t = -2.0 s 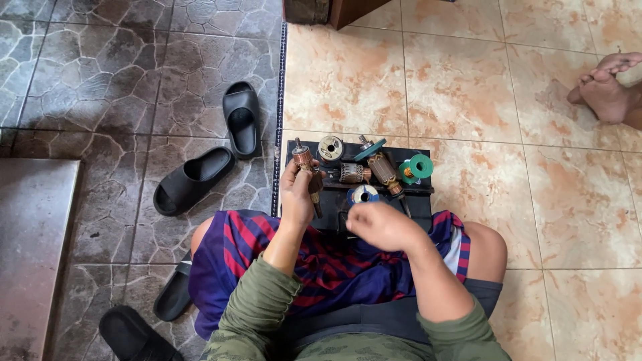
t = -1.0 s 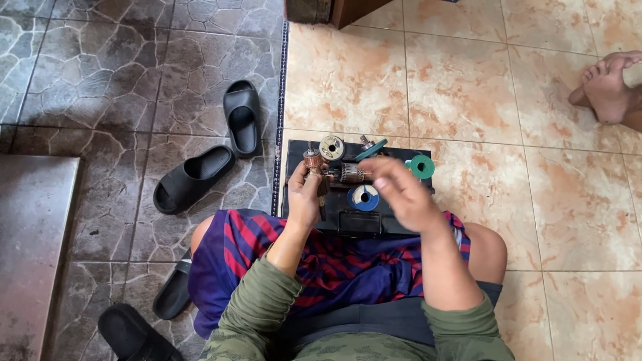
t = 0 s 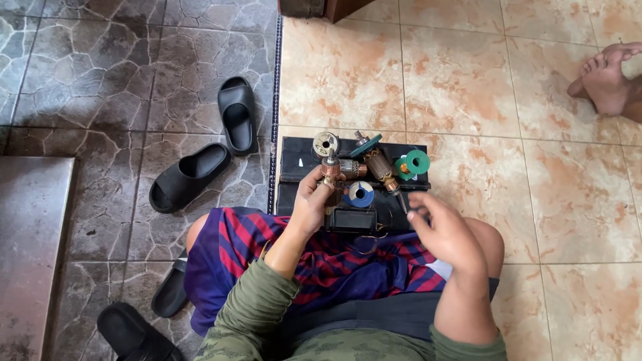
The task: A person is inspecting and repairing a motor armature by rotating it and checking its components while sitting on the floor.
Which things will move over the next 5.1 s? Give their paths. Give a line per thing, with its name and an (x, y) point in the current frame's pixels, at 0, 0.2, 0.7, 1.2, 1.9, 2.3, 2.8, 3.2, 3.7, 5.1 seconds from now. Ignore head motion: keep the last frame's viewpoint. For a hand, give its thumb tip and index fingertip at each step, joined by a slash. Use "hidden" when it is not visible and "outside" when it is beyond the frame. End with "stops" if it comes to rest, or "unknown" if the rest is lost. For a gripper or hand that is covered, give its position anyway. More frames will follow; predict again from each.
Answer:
copper-wound motor armature: (331, 185) (333, 185) (350, 186) (339, 183) (338, 179) (337, 183) (335, 183) (341, 186) (329, 181) (331, 182)
left hand: (331, 188)/(341, 179) (335, 189)/(345, 180) (353, 191)/(362, 182) (344, 187)/(353, 178) (345, 175)/(351, 171) (338, 184)/(348, 173) (340, 183)/(346, 176) (343, 186)/(354, 177) (333, 183)/(341, 173) (330, 172)/(337, 169)
right hand: (412, 217)/(408, 199) (399, 198)/(389, 188) (373, 199)/(371, 187) (356, 195)/(356, 198) (354, 195)/(350, 189) (348, 195)/(345, 190) (345, 196)/(346, 192) (354, 177)/(360, 178) (341, 193)/(342, 192) (344, 200)/(339, 202)

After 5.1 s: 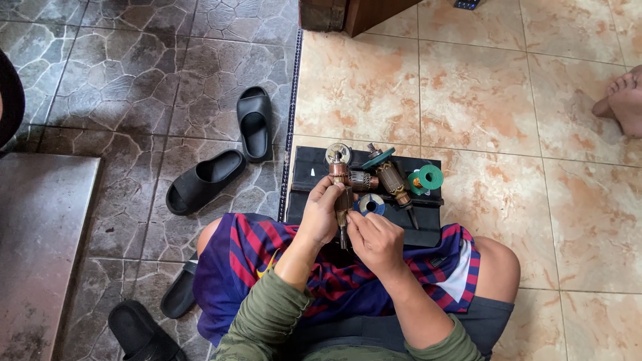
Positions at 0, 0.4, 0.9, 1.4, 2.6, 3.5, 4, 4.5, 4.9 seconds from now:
copper-wound motor armature: (341, 195) (343, 192) (355, 198) (360, 200) (361, 201) (346, 198) (339, 195) (352, 196) (354, 201)
left hand: (341, 184)/(348, 182) (347, 187)/(353, 183) (356, 195)/(363, 190) (360, 198)/(375, 191) (358, 217)/(364, 204) (347, 199)/(359, 193) (337, 186)/(348, 181) (355, 197)/(361, 193) (348, 194)/(358, 197)
right hand: (353, 214)/(349, 215) (353, 216)/(351, 215) (363, 212)/(361, 211) (369, 205)/(368, 206) (371, 204)/(372, 206) (356, 212)/(354, 211) (352, 217)/(348, 216) (359, 214)/(358, 213) (364, 210)/(364, 210)

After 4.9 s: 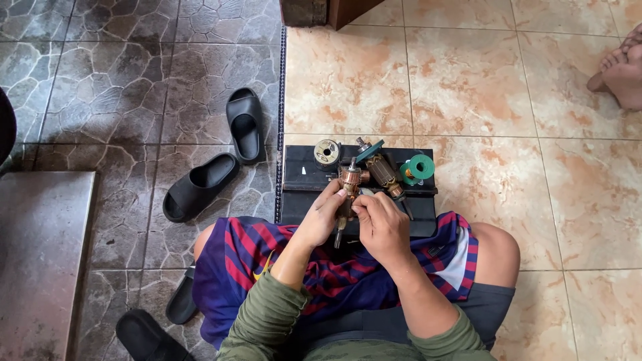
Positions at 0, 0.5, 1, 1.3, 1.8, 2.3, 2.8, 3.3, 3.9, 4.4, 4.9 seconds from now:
copper-wound motor armature: (347, 196) (352, 196) (351, 195) (344, 198) (333, 194) (334, 191) (346, 194) (352, 198) (343, 196) (331, 194) (335, 192)
left hand: (341, 189)/(351, 191) (347, 201)/(357, 195) (350, 206)/(355, 201) (345, 197)/(356, 192) (330, 187)/(341, 180) (333, 184)/(343, 176) (345, 190)/(353, 188) (349, 204)/(357, 200) (343, 198)/(352, 193) (330, 187)/(340, 180) (338, 187)/(344, 180)
right hand: (356, 205)/(356, 204) (359, 201)/(361, 202) (358, 201)/(363, 202) (355, 204)/(356, 204) (346, 212)/(342, 212) (344, 215)/(340, 216) (356, 207)/(353, 207) (361, 201)/(361, 203) (354, 205)/(355, 205) (343, 213)/(340, 213) (347, 212)/(346, 215)

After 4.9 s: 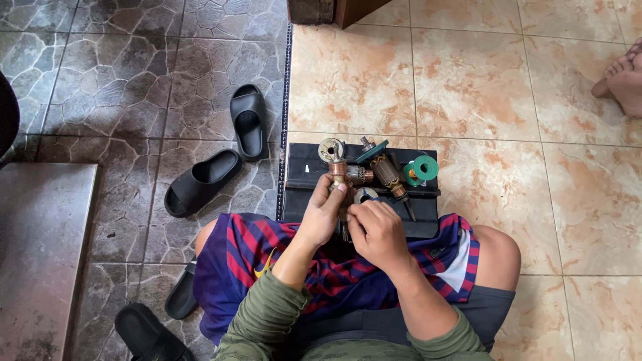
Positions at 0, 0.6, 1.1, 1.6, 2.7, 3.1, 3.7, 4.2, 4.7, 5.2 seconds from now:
copper-wound motor armature: (339, 191) (352, 196) (356, 197) (353, 195) (341, 195) (346, 198) (357, 210) (354, 206) (349, 204) (342, 201)
left hand: (342, 186)/(348, 180) (353, 197)/(361, 191) (352, 206)/(360, 198) (355, 198)/(363, 195) (346, 199)/(354, 191) (356, 203)/(360, 200) (366, 215)/(367, 207) (360, 210)/(363, 205) (369, 214)/(363, 212) (358, 208)/(357, 205)
right hand: (351, 211)/(349, 214) (363, 203)/(362, 203) (364, 200)/(363, 200) (364, 200)/(363, 201) (373, 208)/(369, 206) (378, 196)/(376, 197) (385, 202)/(379, 211) (381, 206)/(374, 206) (376, 205)/(374, 203) (374, 204)/(369, 202)

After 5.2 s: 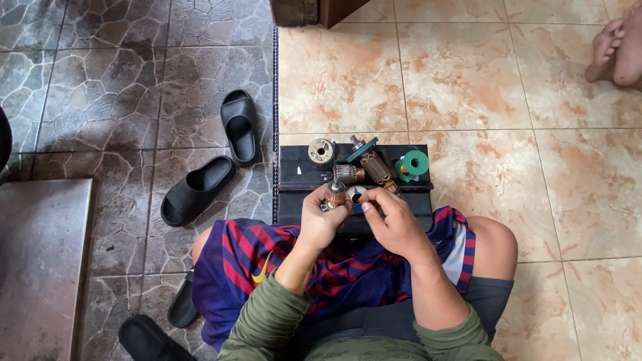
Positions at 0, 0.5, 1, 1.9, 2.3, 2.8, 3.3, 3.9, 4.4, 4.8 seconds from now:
copper-wound motor armature: (333, 201) (339, 206) (338, 205) (335, 202) (331, 201) (334, 202) (324, 200) stops
left hand: (350, 206)/(349, 204) (352, 211)/(352, 210) (351, 207)/(349, 209) (352, 206)/(350, 204) (349, 203)/(348, 202) (351, 206)/(350, 204) (341, 200)/(340, 199) (342, 201)/(341, 199) (335, 194)/(335, 193) (337, 195)/(336, 194)
right hand: (365, 202)/(360, 201) (366, 208)/(363, 207) (368, 205)/(362, 204) (362, 206)/(358, 205) (369, 199)/(363, 198) (360, 205)/(360, 206) (375, 201)/(377, 199) (360, 203)/(354, 202) (393, 193)/(390, 196) (385, 202)/(381, 199)

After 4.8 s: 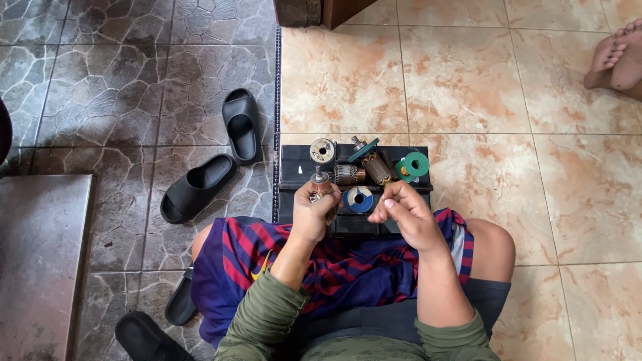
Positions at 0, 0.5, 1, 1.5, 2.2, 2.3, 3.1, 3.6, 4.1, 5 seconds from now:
copper-wound motor armature: (322, 197) (329, 197) (342, 199) (340, 197) (336, 197) (335, 195) (345, 182) (347, 179) (339, 190) (339, 191)
left hand: (339, 195)/(337, 194) (345, 197)/(344, 195) (356, 205)/(353, 203) (351, 202)/(350, 200) (348, 201)/(346, 200) (346, 200)/(345, 198) (358, 190)/(363, 185) (362, 183)/(360, 181) (350, 183)/(351, 181) (343, 196)/(353, 187)
right hand: (386, 202)/(382, 199) (387, 191)/(389, 180) (386, 187)/(379, 183) (392, 182)/(380, 180) (401, 187)/(397, 182) (399, 211)/(396, 211) (435, 278)/(421, 263) (370, 183)/(366, 167) (357, 194)/(356, 191) (355, 195)/(353, 193)

